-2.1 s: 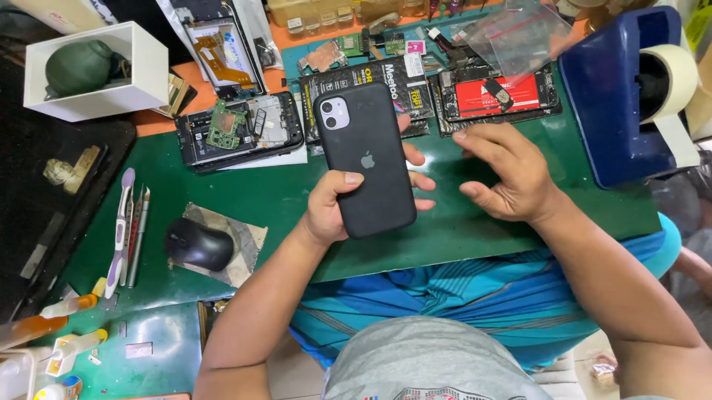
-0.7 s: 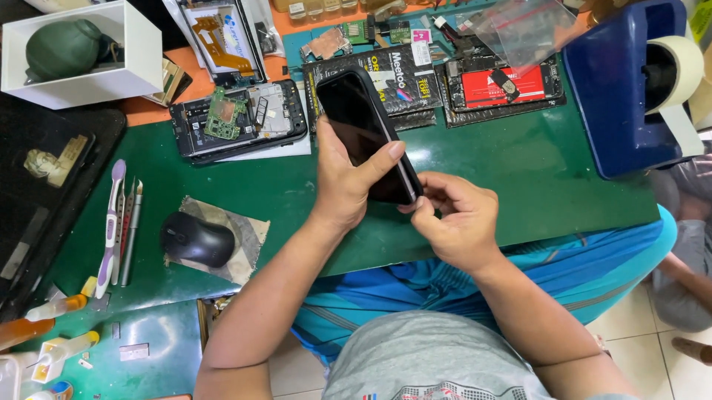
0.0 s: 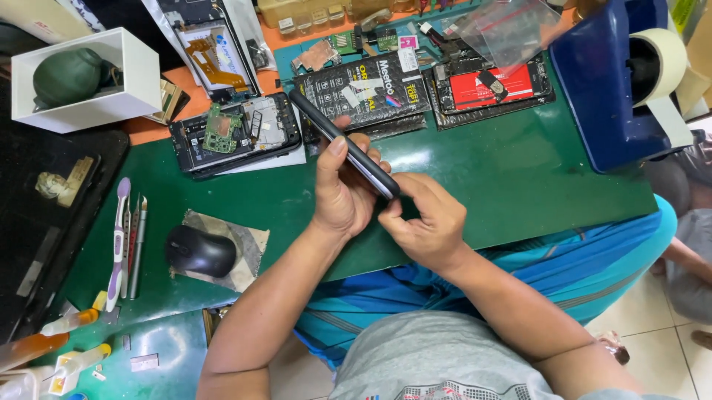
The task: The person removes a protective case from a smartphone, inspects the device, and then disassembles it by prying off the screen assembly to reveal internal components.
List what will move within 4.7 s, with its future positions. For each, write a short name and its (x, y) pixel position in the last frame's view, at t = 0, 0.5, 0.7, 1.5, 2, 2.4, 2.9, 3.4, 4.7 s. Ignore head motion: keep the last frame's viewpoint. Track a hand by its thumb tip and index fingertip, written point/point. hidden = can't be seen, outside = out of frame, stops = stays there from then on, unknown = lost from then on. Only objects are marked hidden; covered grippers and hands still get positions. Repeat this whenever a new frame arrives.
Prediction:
black phone case: (346, 146) (345, 147) (346, 149) (376, 152) (379, 160) (402, 148) (508, 120) (508, 168) (488, 163)
lavender iPhone body: (344, 150) (342, 152) (342, 153) (371, 158) (367, 170) (376, 175) (389, 194) (379, 178) (375, 170)
left hand: (341, 141)/(345, 122) (333, 141)/(352, 120) (335, 141)/(354, 121) (372, 160)/(384, 115) (366, 175)/(396, 112) (370, 185)/(408, 119) (373, 208)/(431, 143) (355, 178)/(441, 136) (333, 155)/(417, 129)
right hand: (393, 192)/(387, 183) (390, 195)/(384, 188) (394, 195)/(385, 188) (404, 208)/(408, 186) (415, 214)/(417, 196) (457, 183)/(455, 173) (577, 142)/(586, 142) (570, 157)/(568, 138) (483, 188)/(486, 185)

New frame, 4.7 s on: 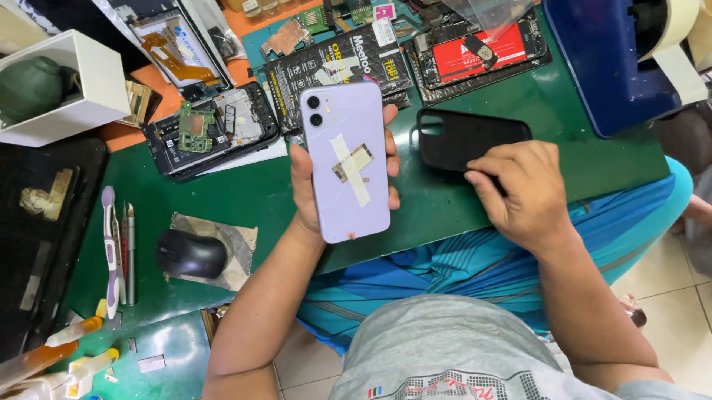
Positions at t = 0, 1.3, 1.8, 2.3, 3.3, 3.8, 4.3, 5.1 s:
black phone case: (474, 142) (457, 135) (517, 108) (504, 124) (510, 124) stops
lavender iPhone body: (346, 162) (360, 143) (354, 140) (350, 140) (395, 125) (401, 134) (400, 153) (397, 154)
phone screen assembly: hidden hidden hidden hidden (395, 125) (405, 133) (405, 151) (400, 153)
left hand: (294, 151)/(391, 112) (373, 158)/(386, 117) (338, 142)/(378, 108) (317, 125)/(371, 105) (377, 146)/(358, 142) (396, 170)/(357, 97) (391, 167)/(363, 109) (359, 144)/(345, 104)
right hand: (470, 170)/(473, 166) (496, 125)/(482, 121) (533, 135)/(532, 132) (466, 159)/(465, 141) (416, 188)/(420, 147) (406, 225)/(427, 127) (407, 243)/(410, 140) (396, 232)/(421, 133)

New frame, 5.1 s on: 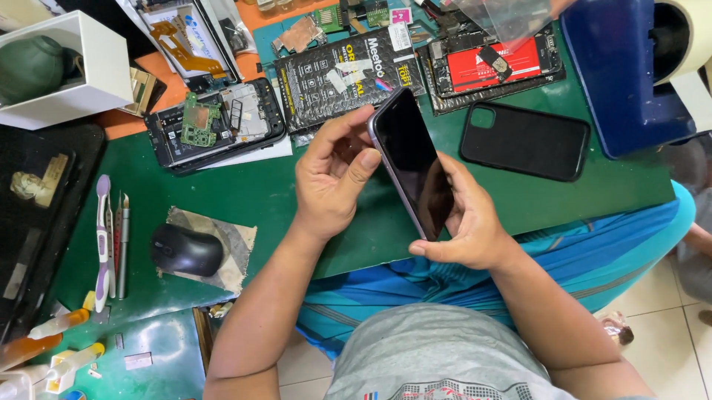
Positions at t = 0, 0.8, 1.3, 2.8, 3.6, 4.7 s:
lavender iPhone body: (412, 164) (413, 171) (403, 164) (408, 181) (410, 177) (405, 183)
phone screen assembly: (415, 163) (404, 167) (394, 160) (408, 181) (408, 176) (402, 180)
left hand: (374, 152)/(363, 110) (419, 189)/(382, 104) (411, 194)/(367, 95) (409, 217)/(414, 123) (397, 216)/(408, 143) (369, 224)/(338, 135)
right hand: (404, 243)/(436, 144) (402, 231)/(426, 181) (454, 209)/(473, 154) (436, 212)/(454, 133) (438, 200)/(455, 136) (439, 199)/(437, 144)

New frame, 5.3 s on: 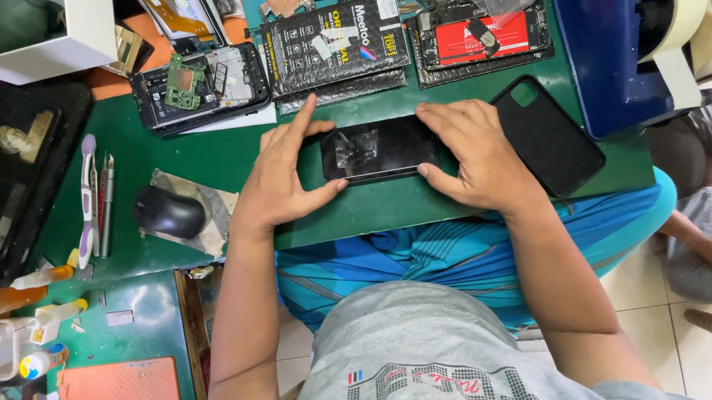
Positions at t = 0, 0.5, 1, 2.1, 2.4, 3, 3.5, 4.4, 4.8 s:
lavender iPhone body: (379, 152) (386, 153) (381, 156) (381, 156) (381, 156) (381, 156) (381, 156) (363, 153) (354, 169)
phone screen assembly: (379, 148) (384, 145) (384, 141) (376, 118) (376, 118) (369, 133) (377, 156) (541, 137) (535, 137)
left hand: (346, 187)/(312, 99) (343, 173)/(312, 97) (340, 165)/(310, 96) (325, 130)/(328, 105) (321, 132)/(329, 110) (305, 127)/(321, 118) (327, 148)/(341, 136) (377, 189)/(327, 124) (341, 167)/(392, 142)
right hand: (417, 166)/(417, 114) (426, 160)/(420, 115) (431, 153)/(423, 110) (434, 114)/(428, 101) (434, 115)/(430, 102) (429, 127)/(439, 88) (392, 184)/(418, 114) (522, 172)/(597, 135) (518, 167)/(587, 131)

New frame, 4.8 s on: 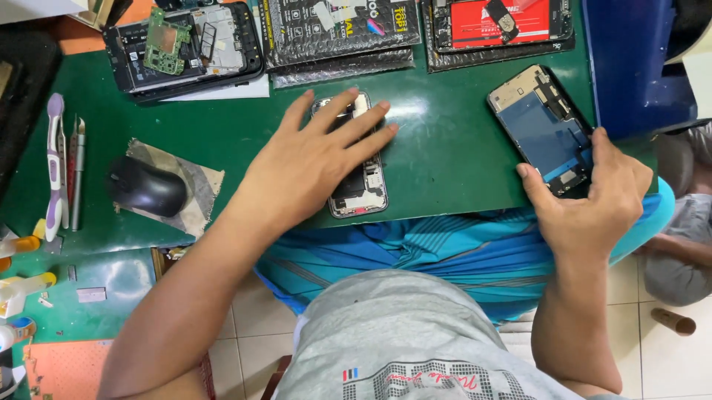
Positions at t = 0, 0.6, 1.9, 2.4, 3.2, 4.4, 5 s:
lavender iPhone body: (350, 154) (370, 171) (365, 160) (365, 151) (362, 152) (378, 95) (367, 15)
phone screen assembly: (545, 133) (536, 131) (534, 144) (529, 151) (511, 150) (528, 138) (528, 138)
left hand: (336, 150)/(394, 127) (361, 200)/(372, 124) (376, 191)/(377, 163) (373, 177)/(373, 155) (370, 181)/(367, 137) (345, 152)/outside (344, 30)/outside
right hand: (523, 165)/(601, 132) (512, 169)/(585, 128) (496, 182)/(585, 132) (470, 170)/(555, 121) (467, 172)/(547, 121) (457, 99)/(456, 68) (414, 83)/(393, 60)

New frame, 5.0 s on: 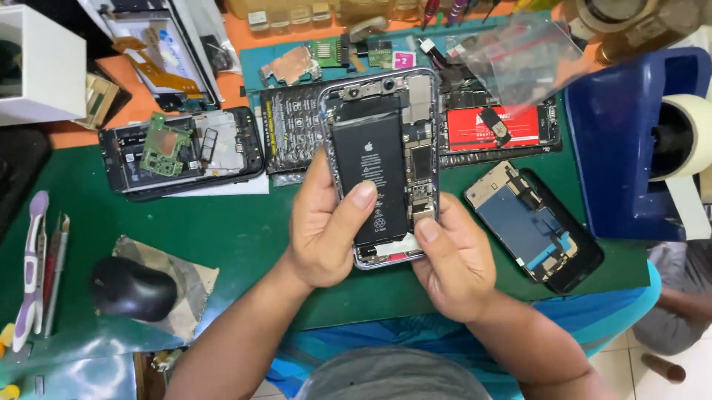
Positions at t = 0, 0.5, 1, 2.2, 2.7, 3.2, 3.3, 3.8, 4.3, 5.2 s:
lavender iPhone body: (383, 168) (383, 166) (384, 169) (385, 172) (386, 173) (386, 172) (386, 172) (388, 171) (388, 174) (392, 185)
left hand: (359, 176)/(370, 136) (362, 175)/(371, 136) (364, 180)/(373, 141) (362, 185)/(371, 147) (364, 184)/(372, 146) (365, 184)/(374, 145) (364, 182)/(375, 147) (367, 177)/(378, 145) (366, 187)/(377, 150) (376, 205)/(389, 176)

